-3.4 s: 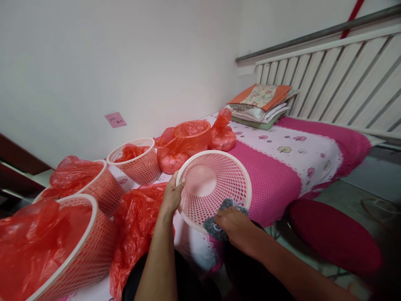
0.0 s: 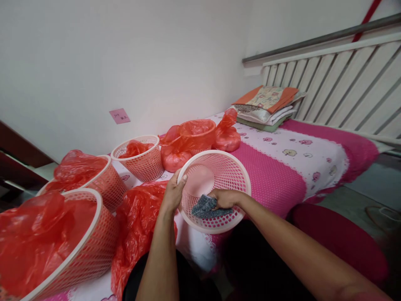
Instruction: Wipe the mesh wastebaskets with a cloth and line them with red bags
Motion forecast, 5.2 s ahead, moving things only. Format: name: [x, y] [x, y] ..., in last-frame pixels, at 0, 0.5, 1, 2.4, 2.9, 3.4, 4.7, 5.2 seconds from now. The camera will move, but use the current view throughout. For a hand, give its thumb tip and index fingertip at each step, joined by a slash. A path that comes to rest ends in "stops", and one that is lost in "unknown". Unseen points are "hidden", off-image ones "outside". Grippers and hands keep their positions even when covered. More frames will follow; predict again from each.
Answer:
gray speckled cloth: hidden [212, 216] [224, 223] hidden [196, 173] [196, 170] [218, 155] [227, 155]
left hand: [188, 174]/[189, 168] [188, 175]/[189, 168] [189, 175]/[190, 168] [189, 186]/[194, 168] [198, 183]/[198, 175] unknown

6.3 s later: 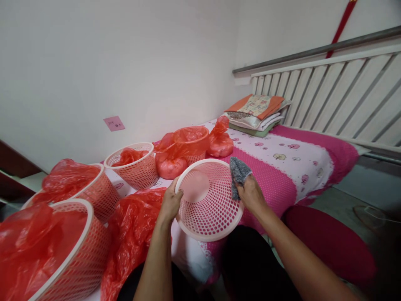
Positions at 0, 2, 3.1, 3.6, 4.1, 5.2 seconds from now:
empty pink mesh wastebasket: [209, 200] [203, 200] [195, 193] [192, 192] [192, 191] [192, 187]
gray speckled cloth: [239, 175] [226, 148] [199, 154] [208, 159] [218, 165] [229, 185]
left hand: [185, 190]/[186, 175] [176, 184]/[180, 174] [173, 175]/[172, 169] [168, 174]/[168, 169] stops
right hand: [237, 181]/[233, 165] [219, 153]/[218, 141] [207, 161]/[198, 151] unknown

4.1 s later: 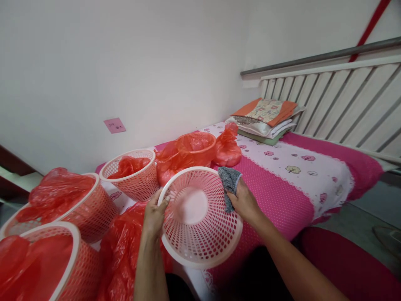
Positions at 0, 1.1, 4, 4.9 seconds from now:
empty pink mesh wastebasket: [200, 217] [199, 211] [199, 203] [197, 203]
gray speckled cloth: [229, 184] [243, 209] [203, 297] [257, 221]
left hand: [171, 196]/[169, 188] [171, 194]/[169, 187] [169, 195]/[167, 192] [168, 195]/[167, 196]
right hand: [227, 189]/[224, 173] [238, 203]/[236, 198] outside/[198, 293] [257, 220]/[256, 216]

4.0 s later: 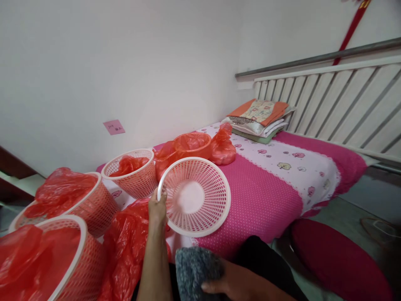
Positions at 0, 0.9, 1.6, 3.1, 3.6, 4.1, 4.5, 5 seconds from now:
empty pink mesh wastebasket: [194, 196] [193, 196] [188, 186] [204, 200] stops
gray speckled cloth: [197, 272] [248, 212] [240, 226] [242, 225] [251, 227] [246, 225] [240, 222] [227, 205]
left hand: [167, 190]/[165, 187] [166, 189]/[165, 191] [217, 206]/[212, 190] [189, 194]/[188, 195] [180, 187]/[180, 186] [182, 188]/[185, 181] [231, 207]/[228, 199] [218, 198]/[219, 189]
right hand: [202, 288]/[193, 270] [248, 211]/[247, 207] [240, 222]/[239, 221] [242, 222]/[241, 219] [250, 215]/[245, 216] unknown

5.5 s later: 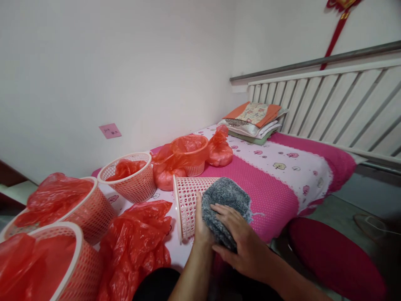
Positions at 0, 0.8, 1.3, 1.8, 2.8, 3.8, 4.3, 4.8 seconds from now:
gray speckled cloth: [226, 211] [236, 235] [239, 215] [235, 227] [236, 237] [225, 216] [234, 219] [195, 191]
right hand: [216, 242]/[211, 218] [239, 207]/[229, 199] [246, 197]/[242, 191] [244, 199]/[239, 193] unknown

